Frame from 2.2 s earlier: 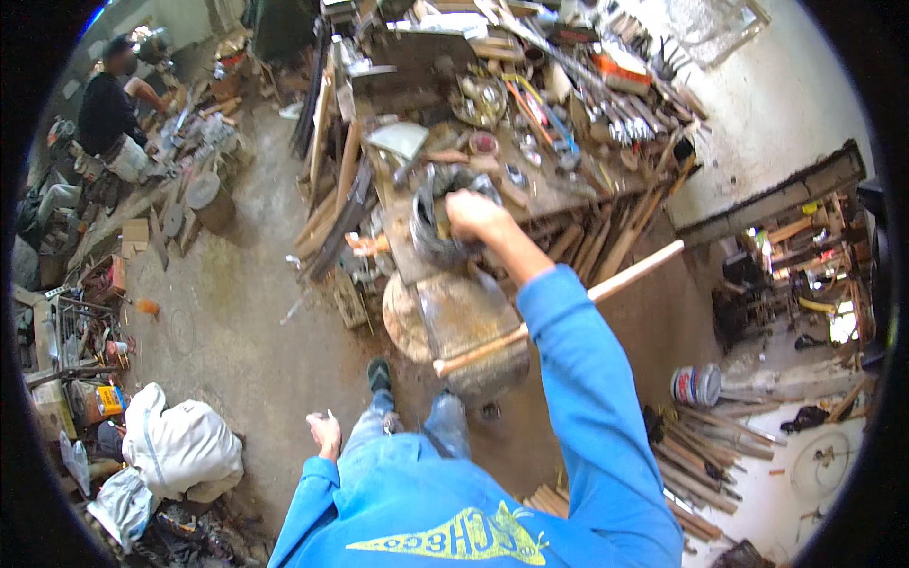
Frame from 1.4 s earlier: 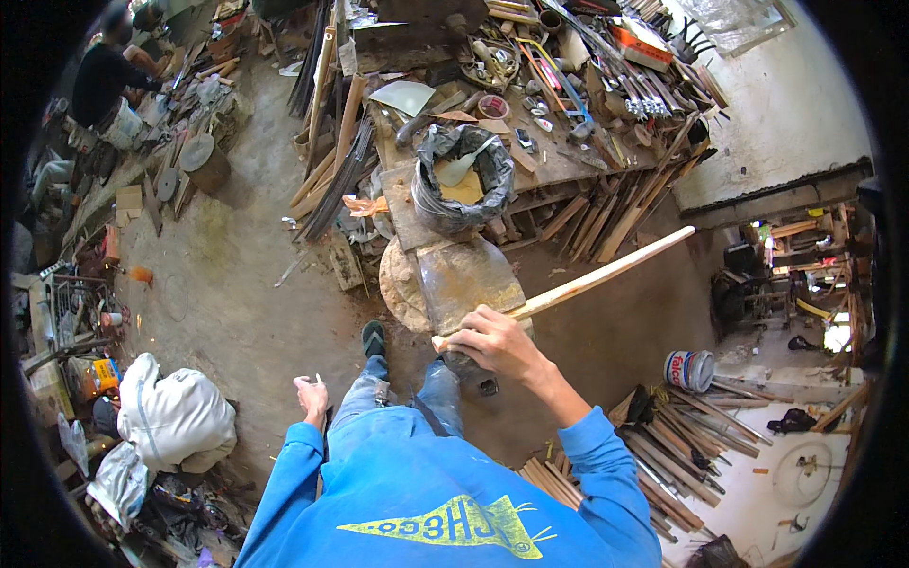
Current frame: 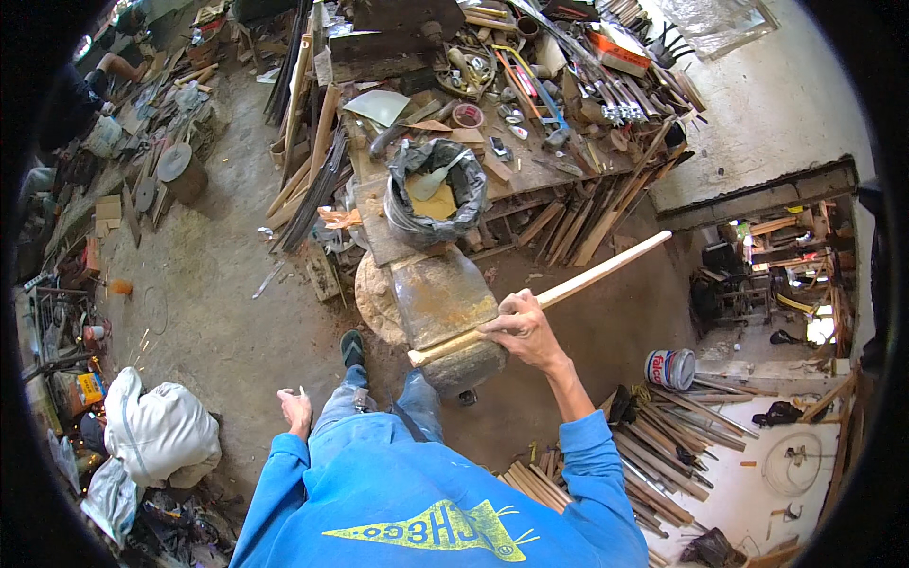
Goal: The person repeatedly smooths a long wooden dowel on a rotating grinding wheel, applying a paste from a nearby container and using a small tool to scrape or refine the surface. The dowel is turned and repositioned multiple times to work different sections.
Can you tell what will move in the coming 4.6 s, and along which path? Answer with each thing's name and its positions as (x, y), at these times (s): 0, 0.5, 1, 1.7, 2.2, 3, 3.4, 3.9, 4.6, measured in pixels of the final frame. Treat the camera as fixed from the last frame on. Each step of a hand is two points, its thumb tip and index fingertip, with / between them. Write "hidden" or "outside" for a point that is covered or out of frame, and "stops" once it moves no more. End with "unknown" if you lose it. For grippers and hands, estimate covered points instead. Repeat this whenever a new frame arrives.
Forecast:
right hand: (488, 340)/(485, 329) (424, 378)/(421, 349) (440, 375)/(464, 340) (545, 312)/(558, 290) (421, 396)/(434, 356) (406, 395)/(417, 358) (426, 385)/(425, 359) (494, 345)/(508, 315) (391, 420)/(377, 397)

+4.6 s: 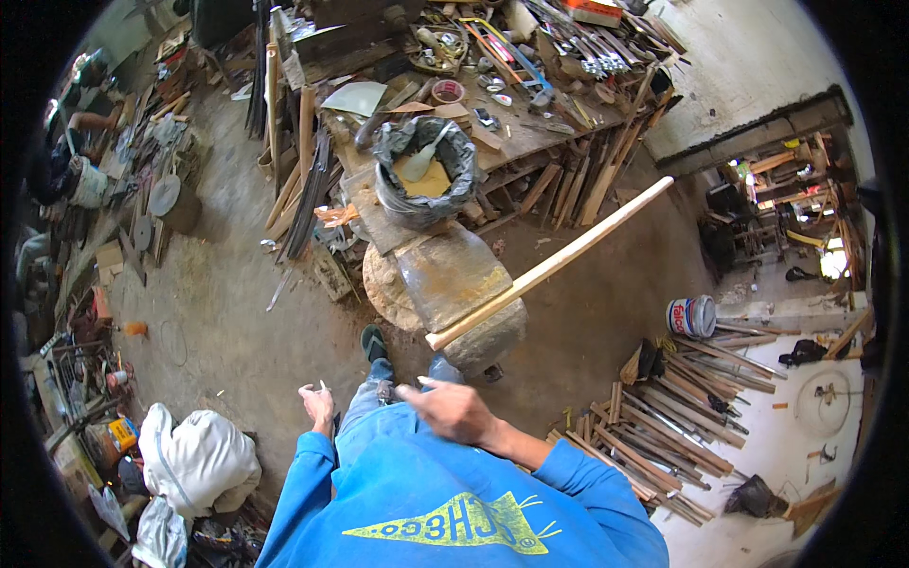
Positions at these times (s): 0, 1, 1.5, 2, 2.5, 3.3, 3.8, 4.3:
small white glue bottle with nozzle: (418, 166) (418, 166) (430, 142) (530, 320) (480, 384) (480, 383) (499, 369) (517, 358)
cigarette: (322, 385) (316, 390) (318, 401) (319, 412) (320, 369) (324, 391) stops
left hand: (322, 381)/(311, 386) (314, 388)/(301, 391) (317, 399)/(306, 404) (321, 411)/(314, 411) (319, 374)/(311, 369) (325, 395)/(317, 391) stops
right hand: (418, 408)/(401, 387) (455, 381)/(442, 355) (415, 151)/(437, 143) (528, 321)/(527, 307) (477, 390)/(489, 373) (475, 389)/(490, 375) (492, 376)/(508, 363) (511, 363)/(526, 351)

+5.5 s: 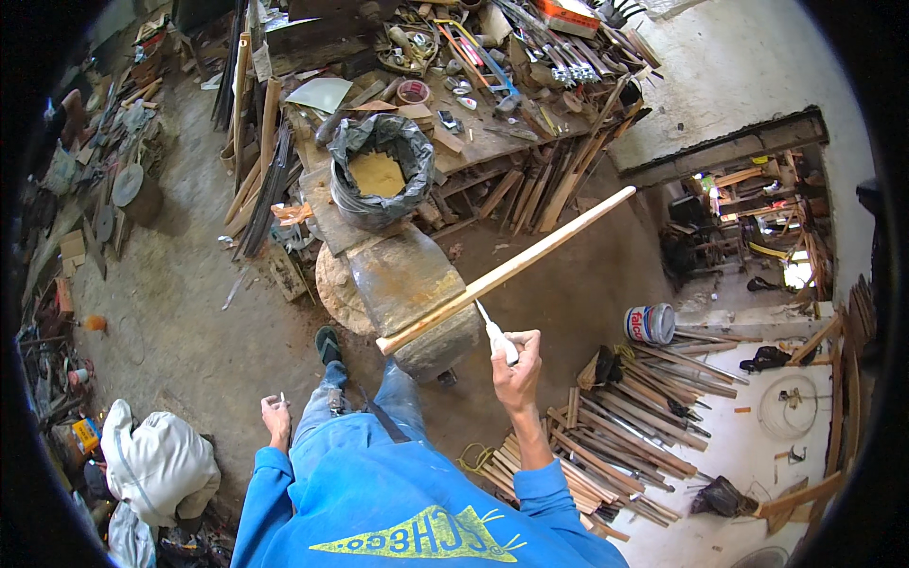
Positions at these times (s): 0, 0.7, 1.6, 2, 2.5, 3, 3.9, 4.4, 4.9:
small white glue bottle with nozzle: (500, 341) (507, 332) (556, 294) (560, 288) (535, 308) (485, 347) (444, 348) (356, 178) (356, 178)
cigarette: (281, 398) (281, 398) (274, 394) (274, 395) (276, 396) (278, 392) (279, 391) (257, 317) hidden
metal vise handle: (446, 378) (446, 378) (446, 378) (446, 378) (446, 378) (446, 378) (446, 378) (446, 378) (396, 386)
left hand: (281, 402)/(274, 397) (281, 402)/(273, 397) (274, 398)/(266, 392) (275, 398)/(266, 392) (276, 400)/(269, 393) (278, 395)/(268, 393) (281, 394)/(272, 391) (262, 352)/(251, 337) (532, 511)/(550, 474)
right hand: (498, 345)/(512, 336) (507, 334)/(521, 327) (556, 292)/(564, 293) (560, 281)/(568, 285) (536, 310)/(548, 305) (486, 353)/(493, 336) (441, 351)/(455, 339) (481, 252)/(483, 253) (410, 378)/(416, 363)

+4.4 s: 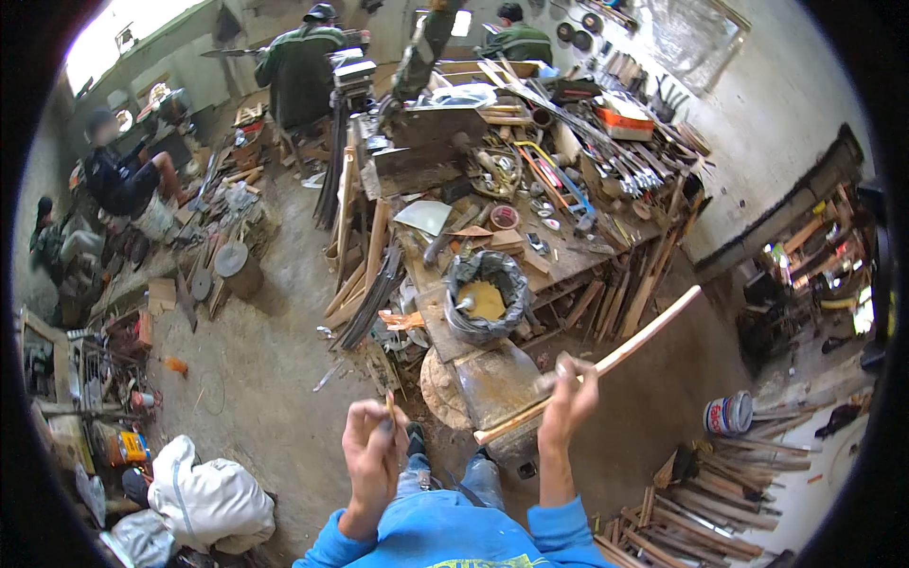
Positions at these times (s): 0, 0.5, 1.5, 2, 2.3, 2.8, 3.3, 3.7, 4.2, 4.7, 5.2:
long wooden dowel: (601, 368) (601, 368) (653, 350) (746, 294) (745, 296) (607, 379) (612, 364) stops
metal vise handle: (525, 470) (478, 477) (489, 505) (489, 505) (489, 505) (489, 505) (489, 505) (489, 505) (548, 467) (517, 482) (470, 474)
left hand: (390, 427)/(382, 416) (586, 554)/(603, 525) (601, 389)/(601, 371) (755, 274)/(740, 238) (784, 221)/(762, 163) (527, 432)/(523, 402) (493, 435)/(486, 423) (449, 498)/(437, 493) (604, 467)/(617, 449) (515, 479)/(510, 474) (431, 458)/(435, 463)
right hand: (564, 363)/(566, 364) (492, 471)/(500, 458) (669, 369)/(649, 353) (768, 270)/(771, 252) (706, 320)/(717, 302) (635, 363)/(618, 354) (617, 365)/(596, 357) (614, 365)/(597, 356) (620, 362)/(595, 355) stops

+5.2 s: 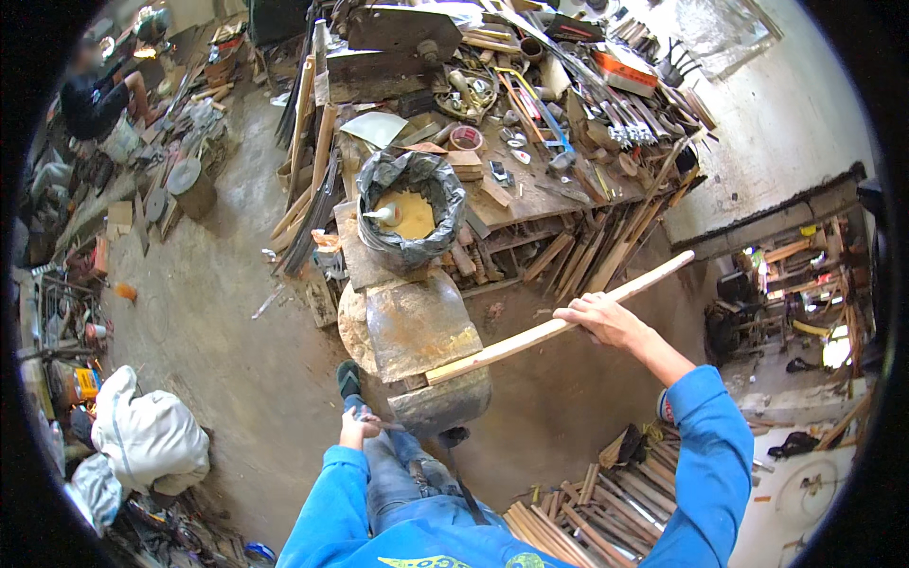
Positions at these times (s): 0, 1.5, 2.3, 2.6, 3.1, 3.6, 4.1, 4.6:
cigarette: hidden hidden hidden hidden hidden (288, 400) (304, 425) (302, 429)
metal vise handle: (398, 427) (391, 446) (397, 458) stops
left hand: (357, 404)/(361, 410) (349, 459)/(353, 455) outside unknown
right hand: (584, 328)/(558, 314) (409, 237)/(404, 228) (479, 365)/(482, 359) (435, 381)/(437, 377) (472, 368)/(473, 361) (438, 385)/(435, 370) (433, 422)/(443, 377) (402, 432)/(417, 383)

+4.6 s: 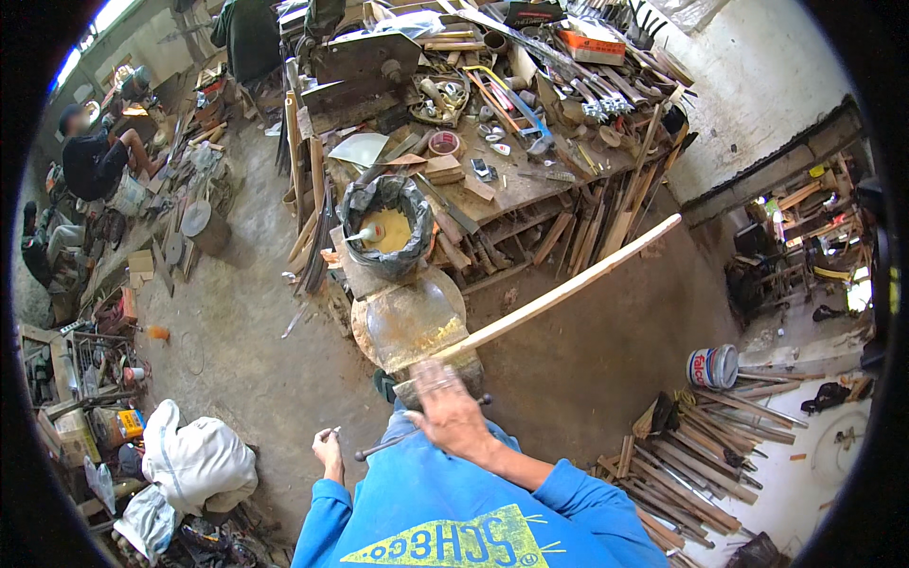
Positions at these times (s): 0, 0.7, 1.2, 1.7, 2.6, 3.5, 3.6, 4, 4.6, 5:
small white glue bottle with nozzle: (369, 233) (369, 233) (371, 237) (481, 335) (461, 406) (461, 407) (462, 406) (457, 409) (471, 402) (478, 400)
cigarette: (337, 430) (340, 440) (319, 397) (344, 363) (345, 375) stops
left hand: (334, 433)/(330, 430) (337, 442)/(333, 439) (321, 401)/(317, 399) (343, 364)/(339, 360) (347, 381)/(339, 375) (349, 382)/(343, 378) stops
right hand: (410, 416)/(418, 372) (399, 411)/(396, 378) (381, 236)/(372, 226) (476, 333)/(472, 305) (456, 417)/(469, 400) (456, 417)/(469, 401) (455, 418)/(469, 402) (454, 417)/(466, 404) (462, 411)/(474, 399) (470, 408)/(482, 395)

